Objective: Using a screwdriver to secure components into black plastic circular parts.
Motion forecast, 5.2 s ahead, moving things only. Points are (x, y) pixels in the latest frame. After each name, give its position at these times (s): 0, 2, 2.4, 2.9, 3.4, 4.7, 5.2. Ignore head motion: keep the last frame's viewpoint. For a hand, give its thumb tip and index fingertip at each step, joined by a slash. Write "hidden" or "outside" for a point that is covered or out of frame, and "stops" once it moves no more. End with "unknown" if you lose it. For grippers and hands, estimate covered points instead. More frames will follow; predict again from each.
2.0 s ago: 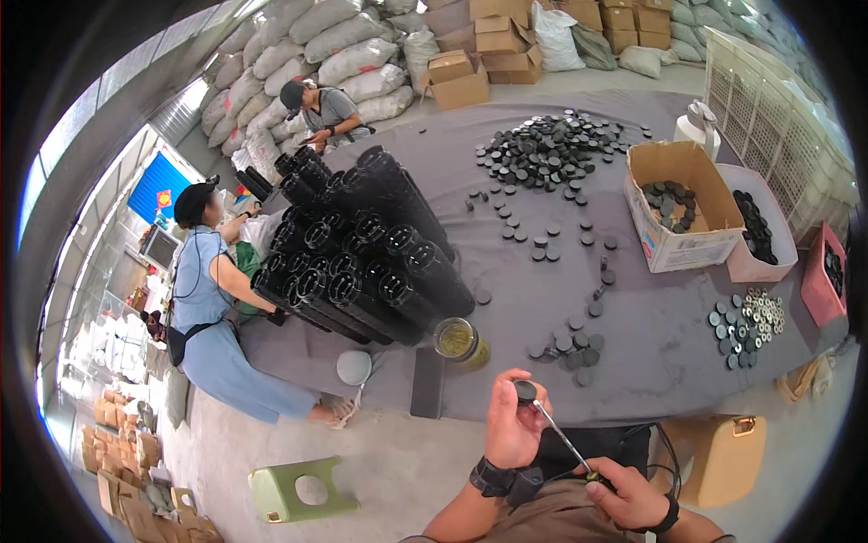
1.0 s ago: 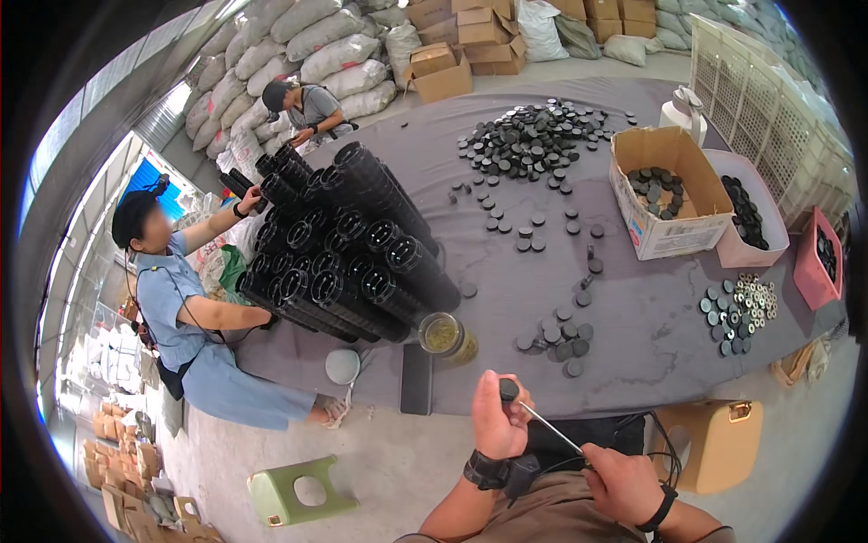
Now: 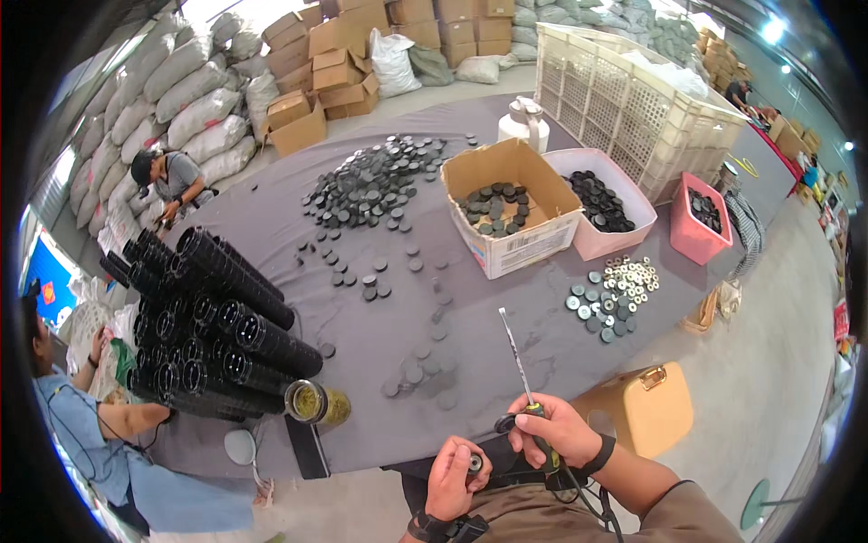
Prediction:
screwdriver with green and black handle: (529, 396) (539, 400) (512, 424) (517, 417) (512, 418) (513, 419) (520, 428)
black round plastic cap: hidden (471, 428) (476, 447) (478, 449) (472, 450) (469, 449) (483, 459)
left hand: (461, 446)/(477, 453) (473, 441)/(464, 415) (476, 465)/(468, 434) (479, 468)/(470, 438) (473, 463)/(464, 436) (470, 463)/(459, 438) (478, 467)/(475, 451)
right hand: (521, 420)/(513, 416) (529, 427)/(523, 412) (505, 453)/(486, 438) (511, 451)/(494, 434) (512, 451)/(504, 448) (504, 459)/(499, 448) (492, 467)/(489, 447)

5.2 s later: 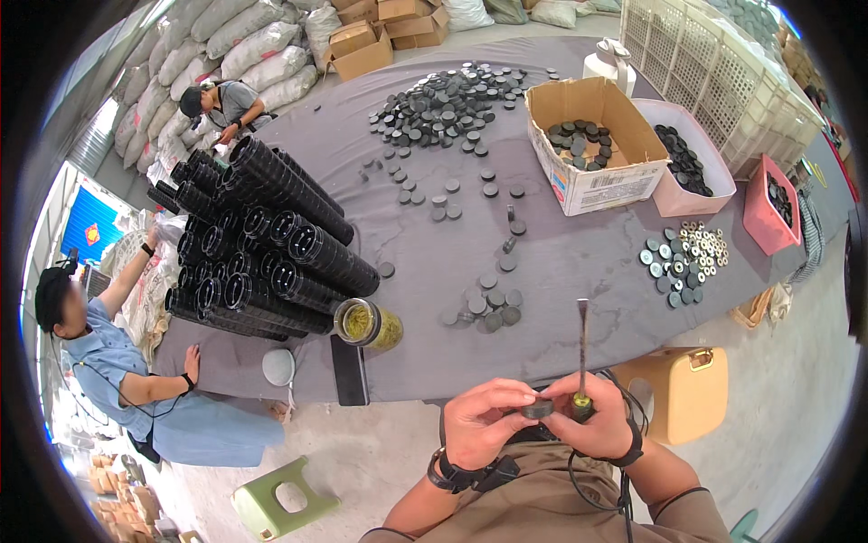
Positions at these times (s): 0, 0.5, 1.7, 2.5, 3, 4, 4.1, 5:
screwdriver with green and black handle: (582, 380) (594, 409) (578, 384) (608, 294) (607, 318) (577, 397) (583, 409) (539, 439)
black round plastic cap: (537, 409) (536, 417) (534, 412) (572, 295) hidden hidden hidden hidden
black round plastic cap: hidden hidden hidden hidden hidden (524, 405) (527, 404) (442, 374)
left hand: (529, 416)/(531, 397) (530, 420)/(526, 406) (524, 432)/(527, 397) (528, 399)/(528, 386) (478, 334)/(471, 315) (520, 411)/(518, 383) (519, 412)/(516, 379) (425, 371)/(449, 366)
right hand: (545, 418)/(546, 396) (544, 429)/(551, 411) (570, 418)/(563, 416) (583, 298)/(583, 292) (585, 341)/(575, 320) (535, 420)/(537, 399) (537, 420)/(538, 402) (559, 459)/(530, 438)

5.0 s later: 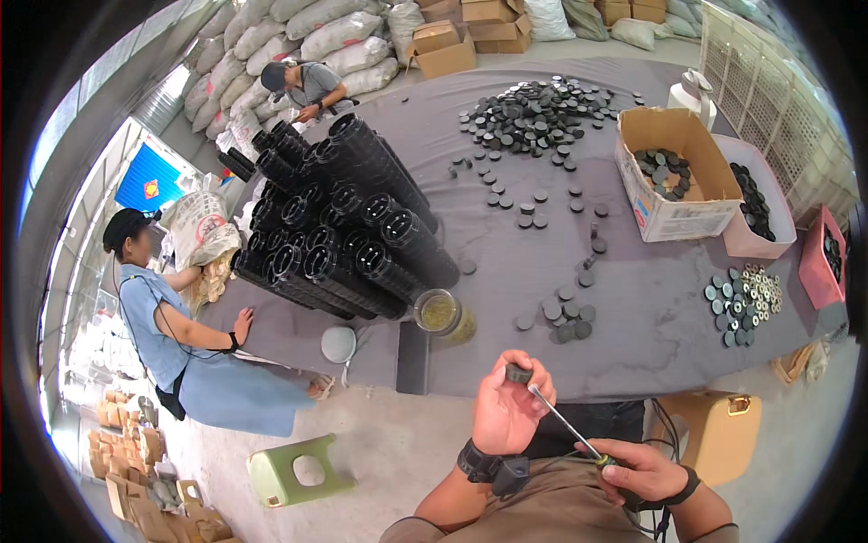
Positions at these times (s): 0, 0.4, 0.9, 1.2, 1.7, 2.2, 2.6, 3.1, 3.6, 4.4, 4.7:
screwdriver with green and black handle: (591, 451) (598, 455) (592, 452) (584, 445) (587, 417) (597, 423) (601, 434) (586, 442) (588, 426) (592, 438) (592, 439)
left hand: (502, 368)/(525, 367) (503, 372)/(524, 376) (519, 381)/(527, 381) (521, 378)/(532, 377) (526, 365)/(538, 355) (538, 372)/(554, 362) (531, 380)/(538, 358) (497, 381)/(523, 376) (502, 372)/(520, 367) (496, 361)/(524, 364) (500, 365)/(528, 363)
right hand: (606, 472)/(583, 449) (615, 469)/(579, 457) (617, 461)/(580, 451) (599, 467)/(576, 444) (606, 449)/(600, 419) (616, 450)/(607, 424) (615, 456)/(605, 427) (597, 469)/(582, 440) (606, 451)/(595, 423) (600, 465)/(590, 431) (597, 465)/(588, 431)

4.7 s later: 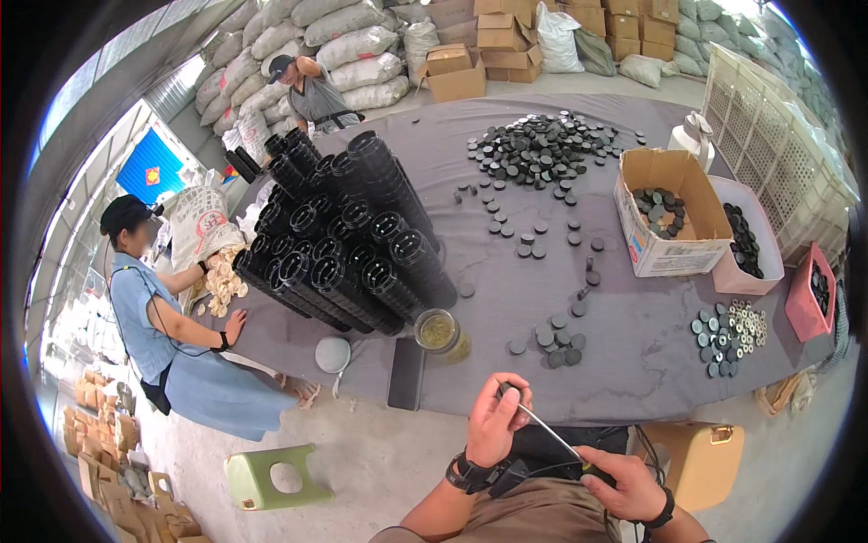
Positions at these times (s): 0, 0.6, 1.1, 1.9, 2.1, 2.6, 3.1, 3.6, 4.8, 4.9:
screwdriver with green and black handle: (579, 457) (579, 449) (589, 449) (640, 408) (637, 395) (686, 350) (620, 414) (714, 359) (605, 409) (603, 415)
black round plastic cap: (509, 392) (513, 394) (509, 392) (570, 442) (557, 446) (572, 440) (600, 427) hidden hidden hidden
left hand: (495, 384)/(522, 384) (507, 388)/(529, 384) (491, 378)/(534, 384) (570, 444)/(588, 429) (559, 445)/(572, 435) (581, 436)/(588, 428) (603, 438)/(608, 412) (561, 394)/(559, 375) (550, 434)/(555, 405) (551, 440)/(557, 408)
right hand: (583, 482)/(575, 450) (589, 476)/(582, 444) (589, 472)/(591, 449) (623, 438)/(619, 424) (628, 419)/(628, 410) (673, 354)/(668, 347) (611, 439)/(607, 430) (725, 339)/(727, 335) (584, 439)/(577, 410) (583, 446)/(575, 411)

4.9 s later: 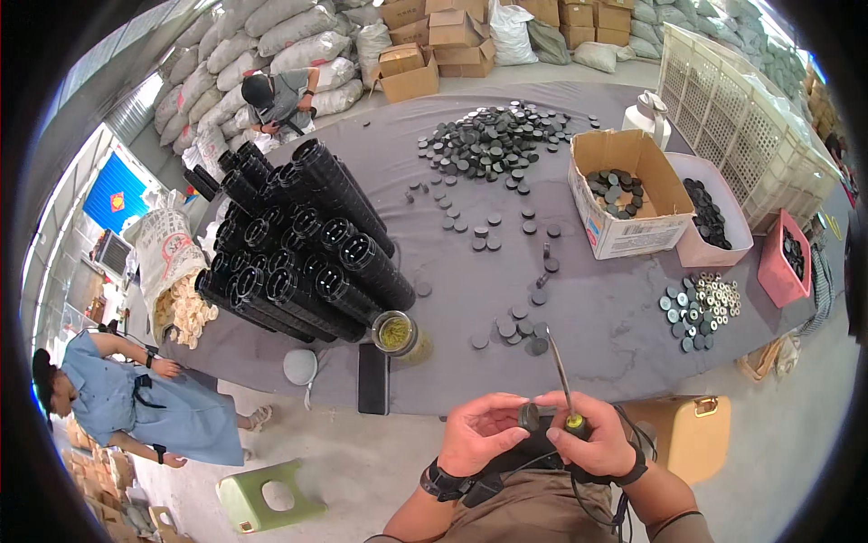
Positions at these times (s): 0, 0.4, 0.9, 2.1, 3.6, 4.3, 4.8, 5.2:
screwdriver with green and black handle: (570, 403) (581, 395) (577, 395) (559, 465) (554, 443) (558, 458) (549, 437) (576, 439)
black round plastic cap: (529, 417) (535, 422) (535, 416) (474, 407) (475, 392) (480, 393) (480, 393) (498, 399)
left hand: (520, 432)/(522, 400) (529, 438)/(530, 405) (530, 433)/(531, 399) (471, 404)/(472, 398) (470, 379)/(485, 379) (464, 384)/(491, 389) (471, 383)/(491, 382) (481, 391)/(501, 384)
right hand: (553, 436)/(540, 402) (566, 427)/(559, 422) (566, 431)/(561, 411) (570, 489)/(545, 474) (567, 469)/(557, 440) (562, 482)/(542, 462) (571, 464)/(558, 437) (569, 460)/(571, 431)

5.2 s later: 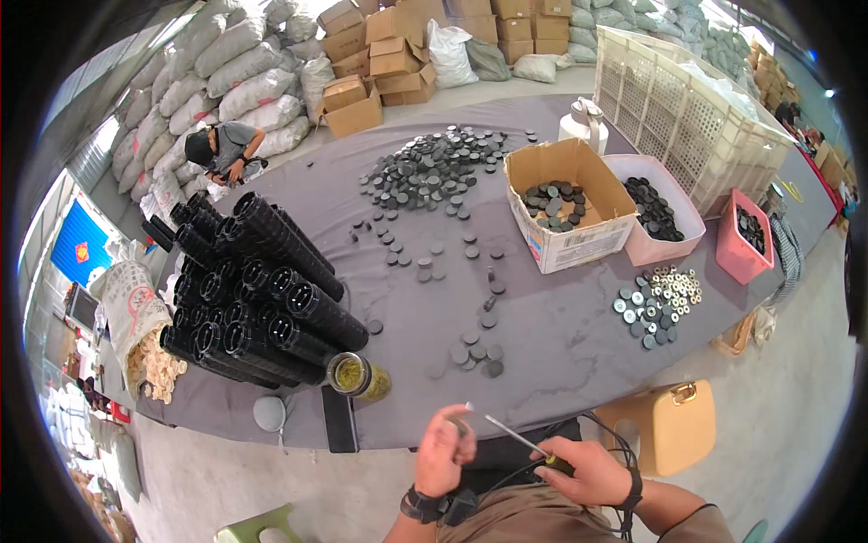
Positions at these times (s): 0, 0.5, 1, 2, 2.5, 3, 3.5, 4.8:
screwdriver with green and black handle: (542, 453) (512, 465) (510, 467) (521, 488) (503, 494) (554, 431) (609, 364) (646, 342)
black round plastic cap: (457, 426) hidden hidden hidden hidden (503, 482) (495, 469) hidden
thin black plastic cover: hidden hidden hidden hidden hidden (537, 446) (582, 368) hidden
left hand: (438, 420)/(459, 411) (508, 468)/(525, 462) (504, 468)/(523, 463) (521, 493)/(518, 479) (508, 479)/(532, 484) (499, 470)/(509, 485) (491, 459)/(505, 473) (495, 402)/(488, 386)
right hand: (539, 474)/(536, 446) (514, 490)/(506, 456) (521, 489)/(512, 464) (519, 502)/(512, 482) (515, 503)/(510, 487) (544, 455)/(533, 436) (595, 373)/(585, 355) (637, 337)/(638, 331)

